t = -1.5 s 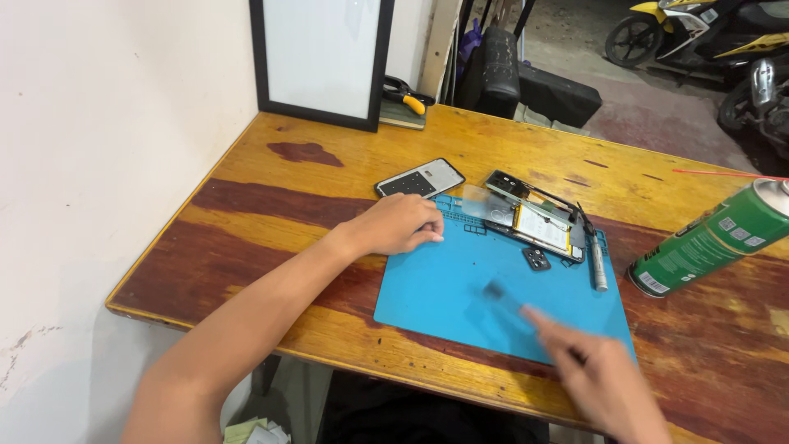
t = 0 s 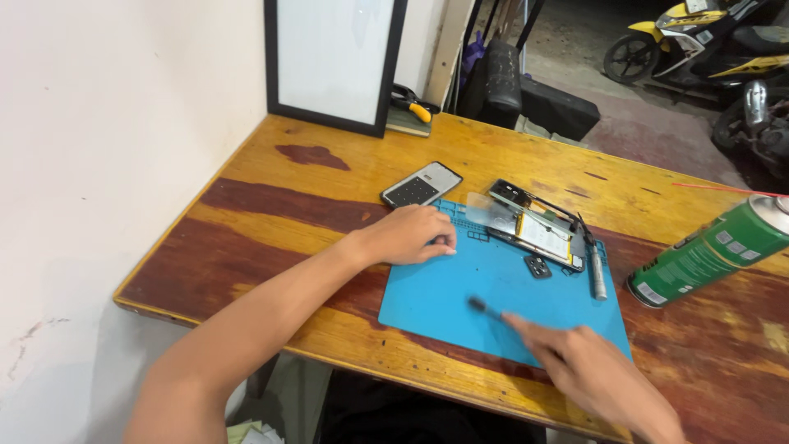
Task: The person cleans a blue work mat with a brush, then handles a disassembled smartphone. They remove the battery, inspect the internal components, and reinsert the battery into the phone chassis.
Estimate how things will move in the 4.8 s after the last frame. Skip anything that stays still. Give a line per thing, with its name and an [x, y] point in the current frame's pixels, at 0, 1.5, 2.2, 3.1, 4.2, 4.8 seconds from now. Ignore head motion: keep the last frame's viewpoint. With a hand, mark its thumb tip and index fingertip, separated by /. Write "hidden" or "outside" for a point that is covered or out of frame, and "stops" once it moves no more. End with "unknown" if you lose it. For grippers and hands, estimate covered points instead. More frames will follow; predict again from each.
black cleaning brush: [508, 319] [556, 218] [542, 258] [544, 282] stops
smartphone chassis: [422, 186] [447, 208] [457, 213] [443, 190] [435, 209] [449, 243]
phone inner frame cover: [534, 207] [534, 207] [534, 207] [535, 211] [535, 174] [505, 195]
left hand: [450, 254]/[445, 249] [421, 174]/[419, 205] [440, 198]/[427, 222] [413, 157]/[420, 179] [409, 164]/[420, 186] [433, 195]/[445, 213]
right hand: [533, 351]/[503, 315] [548, 234]/[555, 235] [531, 264]/[532, 263] [563, 239]/[564, 229] [564, 227]/[573, 221] [544, 239]/[554, 233]

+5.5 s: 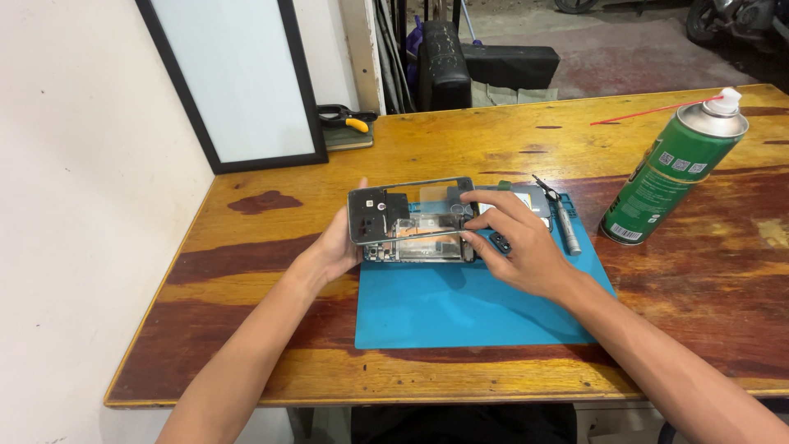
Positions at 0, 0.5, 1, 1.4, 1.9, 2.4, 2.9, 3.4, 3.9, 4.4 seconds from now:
smartphone chassis: [415, 245] [416, 234] [396, 235] [397, 232] [401, 243] [404, 250] [402, 252] [404, 251] [427, 254] [426, 263]
phone inner frame cover: [413, 211] [418, 200] [460, 178] [460, 212] [457, 211] [452, 216] stops
white phone battery: [508, 205] [508, 205] [508, 205] [508, 205] [508, 205] [508, 205] [508, 205] [506, 213] [527, 187] [444, 237]
left hand: [359, 179]/[401, 208] [345, 169]/[398, 199] [357, 180]/[372, 195] [362, 186]/[374, 200] [370, 193]/[382, 211] [378, 199]/[387, 216] [379, 201]/[388, 218] [385, 205]/[390, 217] [407, 234]/[414, 226] [418, 241]/[421, 228]
right hand: [467, 239]/[471, 230] [476, 227]/[479, 217] [506, 201]/[515, 194] [501, 233]/[493, 193] [511, 224]/[510, 184] [517, 203]/[515, 198] [542, 192]/[549, 185] [510, 227]/[511, 198] [530, 194]/[538, 188] [462, 256]/[467, 238]

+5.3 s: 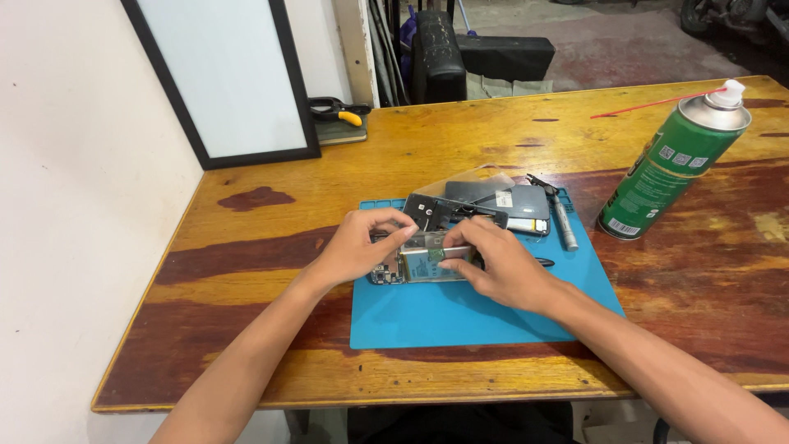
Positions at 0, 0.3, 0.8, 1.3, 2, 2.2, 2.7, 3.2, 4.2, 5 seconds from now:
left hand: [413, 231]/[416, 232] [414, 232]/[416, 234] [412, 234]/[415, 235] [404, 223]/[414, 223] [402, 248]/[414, 235] [398, 258]/[416, 235] [403, 251]/[422, 225] [410, 236]/[425, 213] [420, 258]/[426, 238] [422, 260]/[427, 242]
right hand: [443, 267]/[448, 246] [448, 268]/[452, 242] [448, 269]/[452, 247] [450, 267]/[449, 240] [451, 266]/[452, 244] [450, 266]/[451, 231] [433, 300]/[410, 245] [446, 294]/[425, 234] [444, 290]/[431, 233] [446, 290]/[433, 236]

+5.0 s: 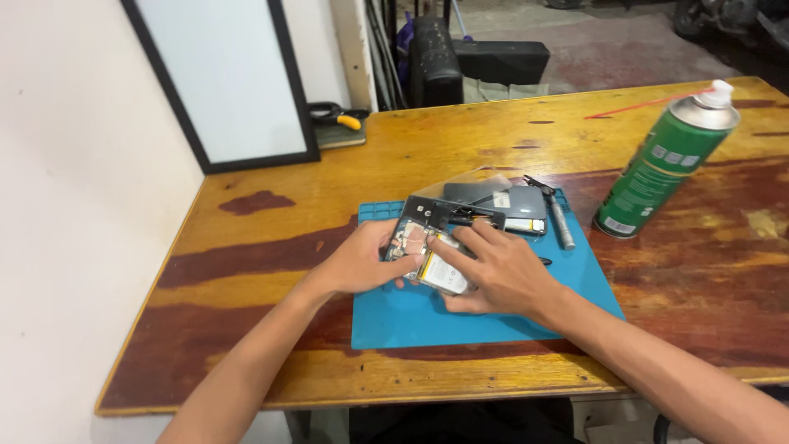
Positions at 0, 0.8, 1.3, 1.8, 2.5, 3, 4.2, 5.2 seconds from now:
smartphone chassis: [432, 258] [431, 258] [432, 257] [434, 253] [435, 246] [416, 210] [399, 184] [384, 195]
phone inner frame cover: [452, 215] [452, 215] [452, 215] [452, 215] [452, 215] [452, 215] [452, 215] [452, 231]
white phone battery: [448, 268] [446, 266] [448, 266] [447, 261] [450, 253] [428, 212] [409, 180] [396, 192]
left hand: [424, 261]/[428, 245] [417, 237]/[426, 234] [420, 238]/[431, 233] [418, 232]/[426, 228] [421, 242]/[421, 234] [386, 194]/[391, 193] [365, 183]/[373, 185] [369, 187]/[365, 180]
right hand: [446, 292]/[434, 239] [442, 289]/[432, 241] [448, 290]/[435, 241] [446, 287]/[447, 222] [450, 281]/[446, 215] [463, 263]/[484, 176] [481, 213]/[495, 186] [481, 228]/[492, 208]

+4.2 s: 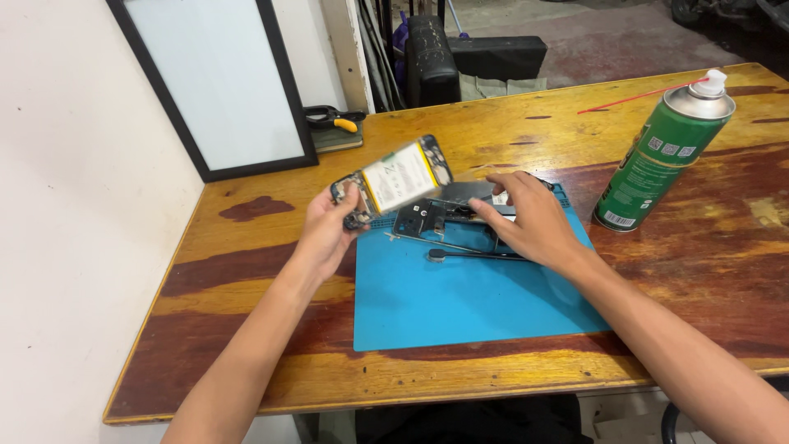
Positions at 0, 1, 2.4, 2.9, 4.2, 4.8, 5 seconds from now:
smartphone chassis: [391, 183] [376, 195] [415, 216] [430, 238] [438, 236] stops
phone inner frame cover: [452, 228] [449, 226] [453, 212] [436, 233] stops
white phone battery: [401, 178] [388, 191] [450, 208] [450, 231] stops
left hand: [356, 184]/[366, 186] [360, 188]/[356, 181] [356, 187]/[396, 191] [366, 188]/[422, 210] [379, 191]/[412, 209] stops
right hand: [475, 206]/[489, 177] [478, 220]/[488, 199] [508, 180]/[504, 176] [485, 205]/[482, 196] [436, 277]/[421, 257] [439, 278]/[424, 258] [446, 276]/[424, 261]

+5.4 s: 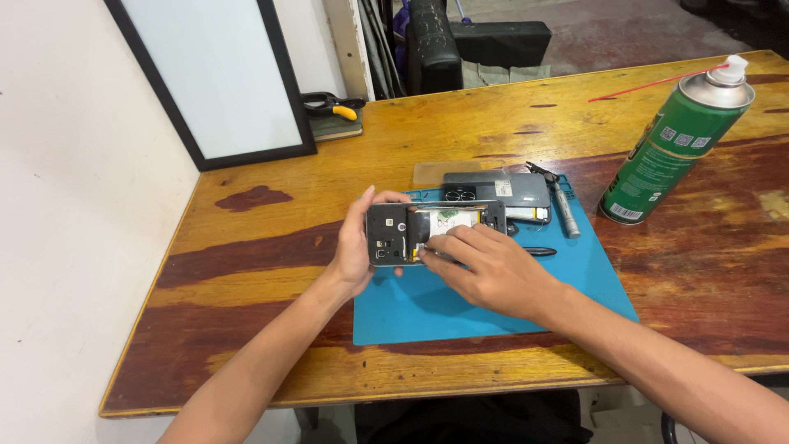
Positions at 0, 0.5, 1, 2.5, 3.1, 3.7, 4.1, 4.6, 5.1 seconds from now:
right hand: [443, 274]/[428, 257] [448, 276]/[419, 257] [446, 274]/[426, 250] [434, 275]/[434, 251] [434, 273]/[427, 251] [431, 282]/[418, 260] [426, 282]/[427, 253] [428, 278]/[431, 252] [430, 276]/[425, 252]

